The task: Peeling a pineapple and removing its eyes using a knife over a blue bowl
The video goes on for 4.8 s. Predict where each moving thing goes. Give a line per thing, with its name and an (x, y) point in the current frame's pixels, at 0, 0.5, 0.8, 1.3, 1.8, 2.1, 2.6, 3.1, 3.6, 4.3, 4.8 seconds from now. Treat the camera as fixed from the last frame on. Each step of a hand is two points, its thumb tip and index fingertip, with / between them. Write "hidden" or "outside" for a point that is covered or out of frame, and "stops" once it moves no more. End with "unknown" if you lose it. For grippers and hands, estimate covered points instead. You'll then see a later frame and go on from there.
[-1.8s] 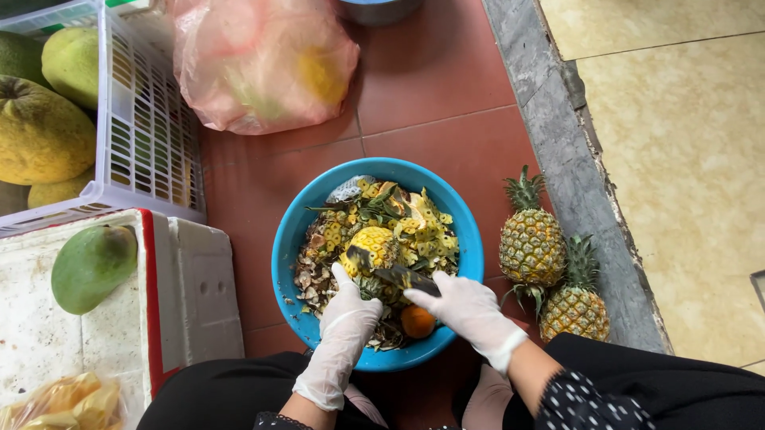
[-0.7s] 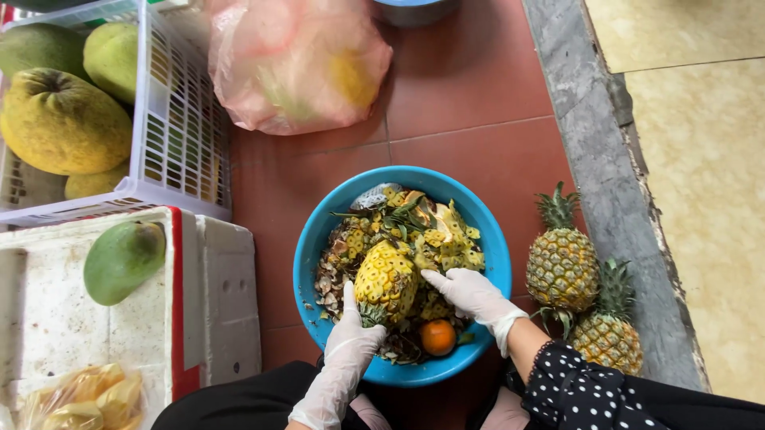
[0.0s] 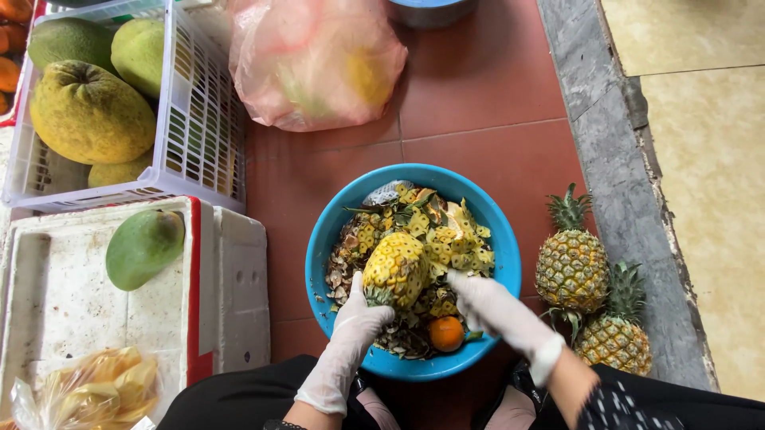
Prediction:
large dark knife: (445, 275) (436, 296) (456, 272) (446, 261) (431, 269) (445, 264) (436, 268) (437, 256) (445, 264) (431, 259) (433, 284)
left hand: (387, 318)/(359, 269) (397, 301)/(371, 269) (398, 304)/(384, 273) (394, 308)/(373, 270) (389, 304)/(378, 266) (379, 311)/(363, 265) (371, 316)/(356, 271) (370, 314)/(356, 269) (386, 305)/(369, 268) (384, 304)/(367, 267) (388, 308)/(362, 269)
right hand: (447, 272)/(463, 312) (439, 312)/(471, 311) (456, 275)/(471, 310) (432, 266)/(460, 291) (430, 280)/(453, 301) (445, 267)/(456, 305) (429, 276)/(455, 303) (437, 259)/(445, 302) (435, 268)/(458, 294) (421, 262)/(446, 284) (431, 299)/(465, 306)

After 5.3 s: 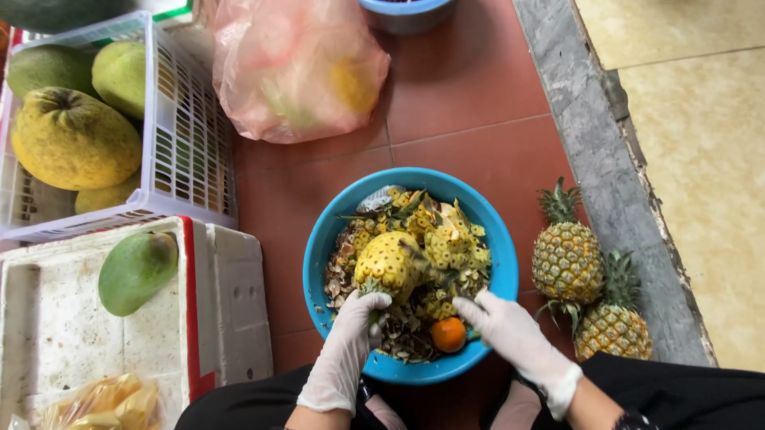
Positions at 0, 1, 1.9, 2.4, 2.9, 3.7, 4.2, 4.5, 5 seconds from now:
large dark knife: (447, 283) (444, 246) (453, 285) (444, 260) (435, 278) (442, 265) (452, 255) (446, 289) (438, 273)
left hand: (386, 302)/(374, 294) (395, 309)/(382, 296) (390, 322)/(350, 264) (395, 323)/(356, 271) (392, 320)/(355, 268) (386, 327)/(354, 270) (381, 331)/(354, 272) (377, 326)/(361, 261) (379, 325)/(361, 260)
right hand: (455, 303)/(482, 321) (443, 251)/(460, 293) (457, 305)/(480, 315) (434, 263)/(461, 284) (433, 291)/(463, 297) (440, 273)/(471, 296) (459, 245)/(458, 296) (451, 305)/(477, 324) (437, 285)/(466, 294)

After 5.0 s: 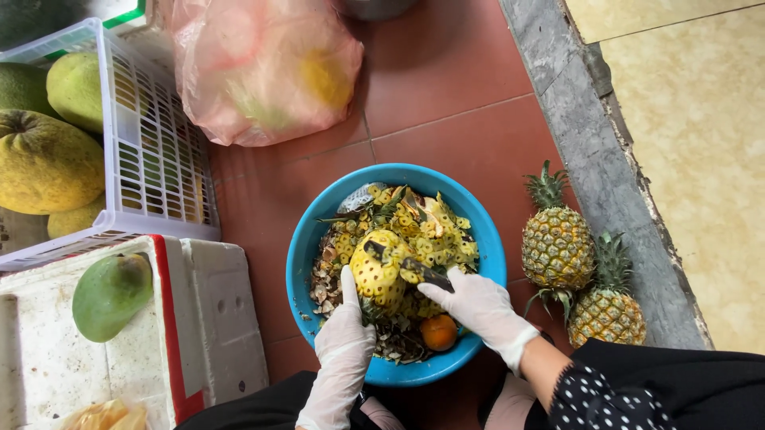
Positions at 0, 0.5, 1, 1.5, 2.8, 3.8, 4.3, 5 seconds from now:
large dark knife: (422, 272) (424, 261) (430, 244) (425, 292) (430, 301) (409, 257) (425, 259) (417, 234)
left hand: (363, 331)/(340, 265) (360, 336)/(339, 268) (356, 330)/(338, 265) (368, 321)/(334, 268) (369, 323)/(338, 269) (362, 306)/(350, 271) (359, 314)/(348, 277) (374, 323)/(317, 290)
right hand: (421, 286)/(453, 291) (421, 269)/(452, 294) (437, 238)/(445, 288) (429, 314)/(462, 314) (441, 326)/(471, 315) (404, 270)/(440, 274) (431, 271)/(467, 290) (424, 236)/(440, 282)

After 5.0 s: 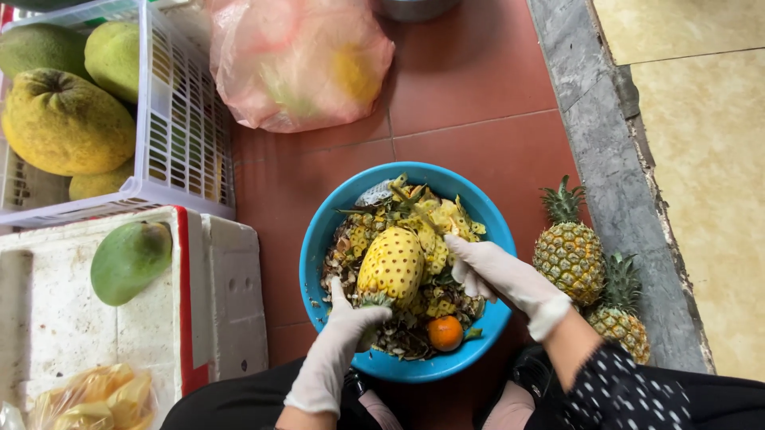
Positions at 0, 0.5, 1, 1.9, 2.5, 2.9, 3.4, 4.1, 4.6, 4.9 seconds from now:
large dark knife: (440, 232) (439, 312) (421, 270) (423, 247) (437, 303) (444, 258) (433, 260) (436, 262) (449, 255) (441, 264)
left hand: (388, 314)/(331, 278) (393, 311)/(363, 279) (396, 310)/(349, 278) (381, 332)/(345, 284) (382, 315)/(344, 267) (385, 319)/(347, 267) (385, 321)/(347, 269) (381, 329)/(347, 273) (374, 331)/(350, 267) (375, 329)/(349, 268)
right hand: (447, 235)/(458, 281) (447, 333)/(476, 332) (422, 283)/(454, 292) (418, 248)/(450, 278) (445, 326)/(474, 332) (437, 266)/(465, 292) (430, 272)/(459, 286) (435, 272)/(463, 296) (447, 258)/(467, 298) (438, 273)/(465, 297)

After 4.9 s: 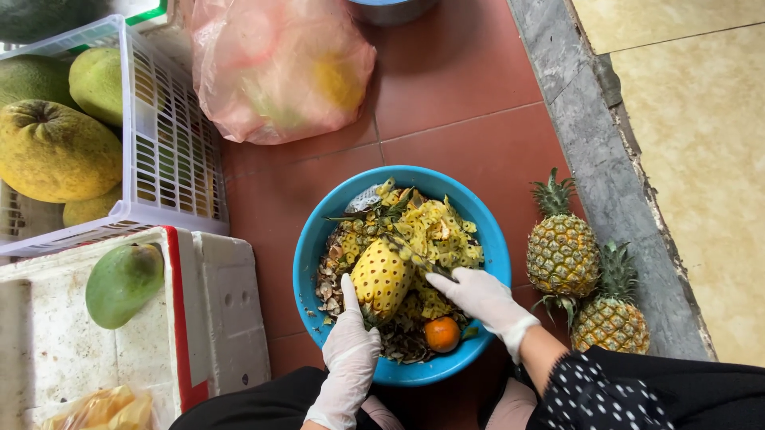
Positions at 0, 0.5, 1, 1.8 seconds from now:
large dark knife: (430, 265) (462, 250) (486, 281) (532, 269)
left hand: (368, 334)/(340, 275) (382, 327)/(326, 272) (393, 310)/(368, 299) (394, 312)/(366, 303)
right hand: (427, 274)/(456, 297) (474, 257)/(487, 299) (494, 284)/(512, 318) (578, 311)/(546, 269)

